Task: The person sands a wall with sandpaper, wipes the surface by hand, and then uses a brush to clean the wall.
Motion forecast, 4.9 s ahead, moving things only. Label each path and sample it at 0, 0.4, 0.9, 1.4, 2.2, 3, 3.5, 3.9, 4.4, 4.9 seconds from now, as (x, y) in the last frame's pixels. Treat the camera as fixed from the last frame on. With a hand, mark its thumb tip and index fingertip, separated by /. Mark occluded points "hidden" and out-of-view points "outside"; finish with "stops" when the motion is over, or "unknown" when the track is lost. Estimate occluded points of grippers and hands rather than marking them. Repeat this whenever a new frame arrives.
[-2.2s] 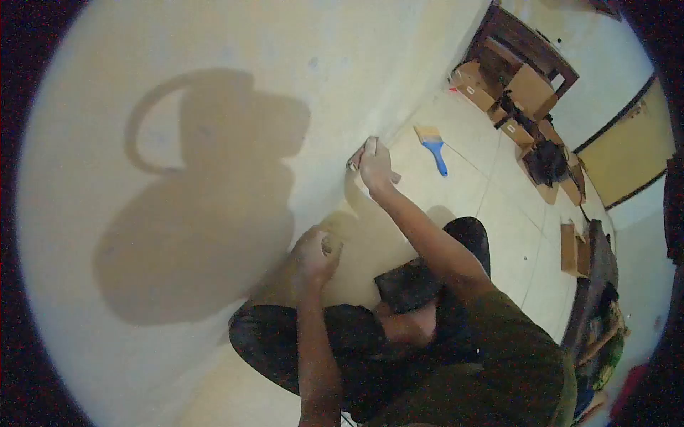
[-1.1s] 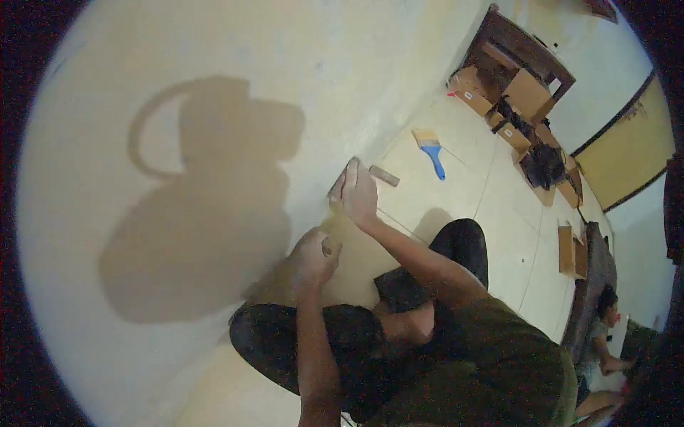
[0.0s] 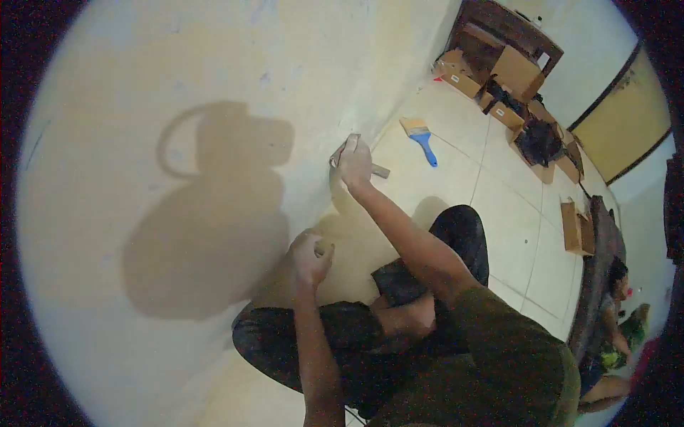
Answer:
folded brown sandpaper: (340, 153) (329, 165) (323, 171) (326, 168) (336, 158) (346, 146) (343, 144) (350, 134) (357, 126) (357, 122)
right hand: (336, 154)/(345, 146) (330, 161)/(336, 153) (338, 145)/(328, 167) (331, 152)/(325, 168) (346, 141)/(335, 162) (358, 125)/(347, 141) (358, 122)/(349, 138) (366, 113)/(353, 129) (367, 111)/(358, 123) (366, 108)/(359, 119)

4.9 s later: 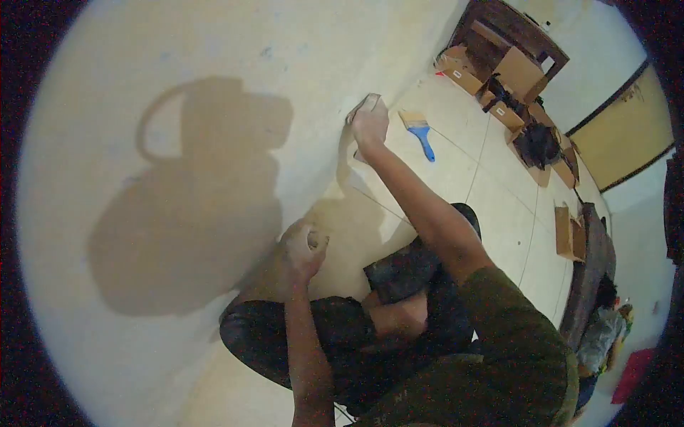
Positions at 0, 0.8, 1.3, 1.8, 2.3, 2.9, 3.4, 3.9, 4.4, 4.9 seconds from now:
folded brown sandpaper: (357, 110) (351, 117) (357, 114) (367, 141) (393, 203) (375, 206) (371, 207) (376, 206) (363, 207) (375, 203)
left hand: (328, 238)/(313, 230) (329, 244)/(315, 235) (328, 241)/(315, 235) (326, 240)/(315, 231) (327, 245)/(327, 228) (352, 70)/outside outside (333, 220)/(329, 189) (352, 79)/(349, 4) (401, 55)/outside
right hand: (367, 96)/(359, 107) (364, 101)/(362, 105) (372, 98)/(364, 114) (369, 126)/(365, 137) (399, 184)/(389, 193) (380, 190)/(374, 195) (373, 193)/(367, 200) (378, 193)/(376, 197) (365, 195)/(363, 198) (376, 192)/(376, 198)

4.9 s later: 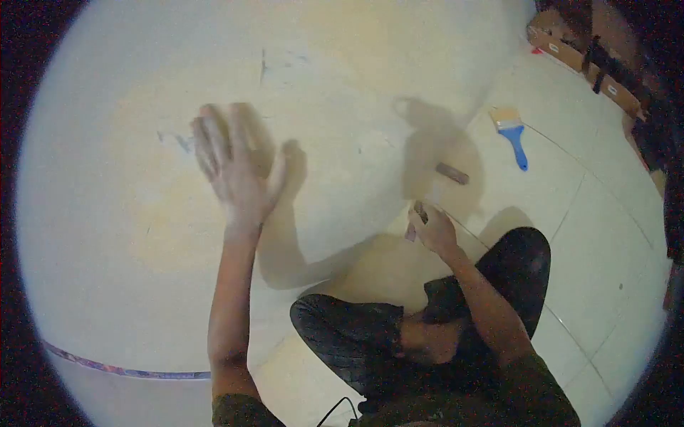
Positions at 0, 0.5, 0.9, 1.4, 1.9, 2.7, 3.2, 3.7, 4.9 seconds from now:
folded brown sandpaper: (415, 222) (421, 227) (416, 227) (404, 237) (402, 241) (411, 234) (323, 228) (303, 222) (314, 216)
left hand: (282, 144)/(230, 104) (365, 223)/(374, 195) (307, 154)/(266, 111) (301, 200)/(319, 171) (332, 282)/(348, 262) (326, 282)/(323, 270) (332, 269)/(329, 265) (329, 271)/(327, 267) (343, 269)/(341, 259)
right hand: (411, 213)/(421, 217) (418, 219)/(424, 223) (412, 220)/(423, 221) (399, 230)/(407, 231) (401, 227)/(405, 235) (406, 229)/(414, 222) (312, 230)/(318, 212) (297, 218)/(301, 214) (307, 220)/(312, 217)

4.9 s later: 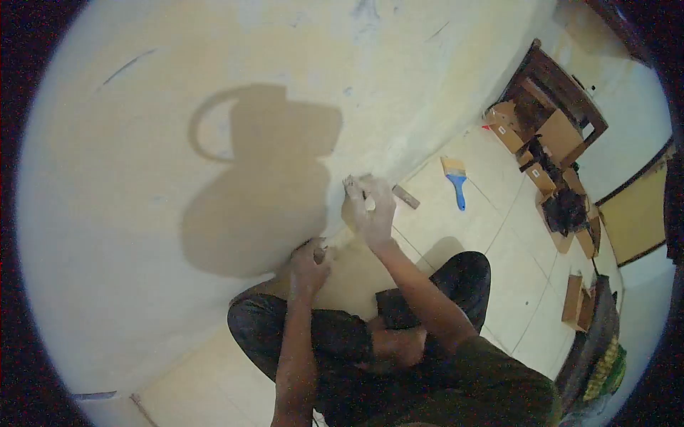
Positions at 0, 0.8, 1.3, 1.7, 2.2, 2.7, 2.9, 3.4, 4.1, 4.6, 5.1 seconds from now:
folded brown sandpaper: (360, 186) (355, 162) (352, 174) (339, 198) (373, 183) (397, 167) (400, 165) (399, 166) (386, 176) (365, 182) (377, 175)
left hand: (332, 253)/(323, 243) (329, 255)/(320, 247) (328, 257)/(322, 242) (329, 258)/(323, 244) (335, 253)/(327, 245) (338, 256)/(331, 252) (341, 258)/(333, 255) (340, 256)/(333, 252) (341, 261)/(333, 255) (345, 252)/(337, 246) (344, 252)/(338, 240)
right hand: (351, 187)/(353, 186) (356, 159)/(359, 158) (357, 168)/(353, 177) (356, 183)/(351, 198) (391, 168)/(382, 175) (409, 154)/(406, 161) (411, 158)/(410, 163) (415, 154)/(413, 160) (400, 164)/(401, 170) (382, 170)/(380, 177) (397, 161)/(392, 166)

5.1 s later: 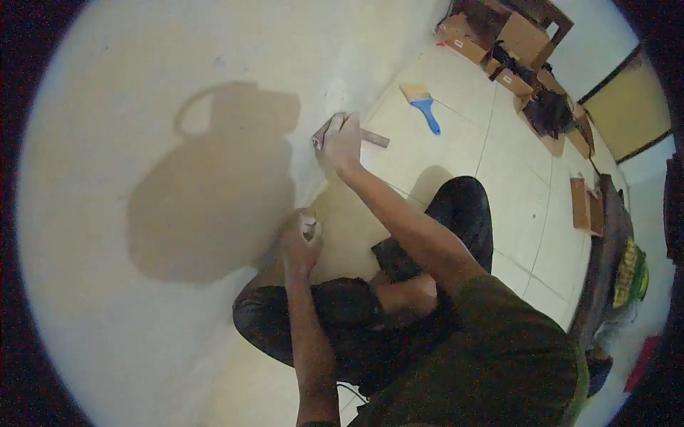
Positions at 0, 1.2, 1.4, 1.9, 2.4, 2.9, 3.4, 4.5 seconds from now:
folded brown sandpaper: (324, 131) (334, 116) (345, 106) (349, 104) (344, 111) (353, 109) (346, 113) (357, 78)
left hand: (319, 223)/(310, 212) (325, 224)/(314, 225) (326, 229)/(316, 228) (326, 224)/(316, 222) (329, 222)/(320, 222) (332, 220)/(320, 219) (330, 222)/(316, 207) (332, 224)/(319, 218)
right hand: (339, 109)/(337, 116) (346, 100)/(351, 103) (352, 96)/(355, 100) (349, 100)/(360, 99) (348, 99)/(359, 98) (354, 100)/(361, 103) (351, 105)/(357, 106) (370, 62)/(375, 70)

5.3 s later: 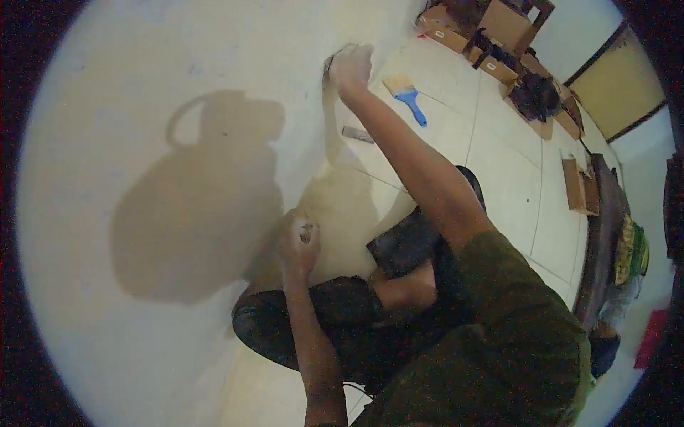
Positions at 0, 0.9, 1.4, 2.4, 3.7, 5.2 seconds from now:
folded brown sandpaper: (332, 64) (331, 73) (337, 69) (333, 80) (360, 169) (355, 164)
left hand: (316, 226)/(299, 214) (317, 228)/(308, 229) (319, 230)/(309, 231) (319, 225)/(310, 227) (322, 228)/(320, 206) (338, 112)/(332, 69)
right hand: (339, 50)/(351, 53) (341, 53)/(354, 56) (346, 57)/(360, 61) (340, 66)/(348, 70) (357, 157)/(362, 161) (353, 162)/(353, 160)

